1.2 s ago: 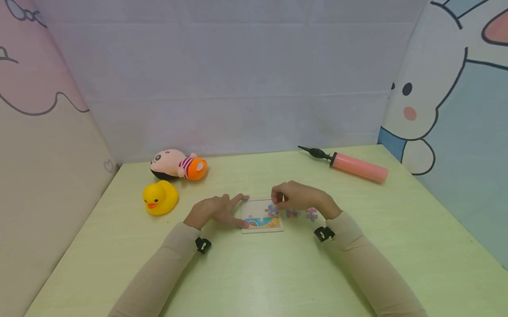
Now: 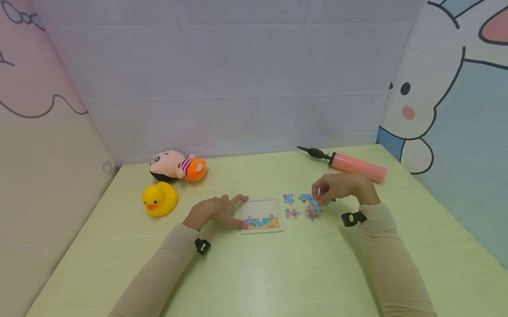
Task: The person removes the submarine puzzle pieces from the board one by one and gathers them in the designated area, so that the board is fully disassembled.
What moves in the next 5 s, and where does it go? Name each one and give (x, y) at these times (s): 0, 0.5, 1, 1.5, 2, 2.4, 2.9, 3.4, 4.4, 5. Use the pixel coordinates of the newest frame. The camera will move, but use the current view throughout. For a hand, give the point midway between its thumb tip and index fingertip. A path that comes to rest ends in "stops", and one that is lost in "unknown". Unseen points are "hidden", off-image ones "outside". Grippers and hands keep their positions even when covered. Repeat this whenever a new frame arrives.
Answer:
blue and pink puzzle piece: (314, 207) (324, 211) (328, 213) stops
blue and orange corner puzzle piece: (249, 224) (249, 224) (249, 224) (249, 224) (249, 224) (249, 224) (249, 224) (251, 223) (267, 218) (290, 224)
right hand: (318, 203) (327, 208) (331, 209) (314, 197) (289, 199) (270, 210) (256, 220) (252, 225) (264, 211) (290, 217)

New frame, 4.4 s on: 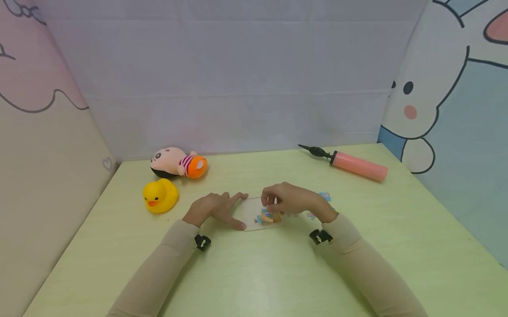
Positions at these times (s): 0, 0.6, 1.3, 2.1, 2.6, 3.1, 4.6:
blue and orange corner puzzle piece: (268, 216) (291, 222) (296, 228) stops
mostly blue edge puzzle piece: (260, 220) (260, 220) (260, 220) (260, 220) (263, 219) (263, 219) (312, 226)
right hand: (265, 209) (291, 215) (292, 218) (269, 219) (267, 221) (268, 216) (315, 221)

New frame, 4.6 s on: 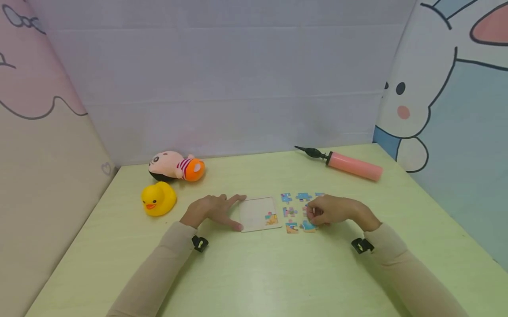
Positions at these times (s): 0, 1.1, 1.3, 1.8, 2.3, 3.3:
orange and yellow corner puzzle piece: (271, 219) (271, 219) (270, 219) (272, 217) (296, 217) (327, 227)
left hand: (242, 212) (242, 212) (242, 212) (242, 212) (241, 212) (228, 206)
right hand: (311, 221) (271, 218) (271, 219) (271, 211) (297, 210) (325, 217)

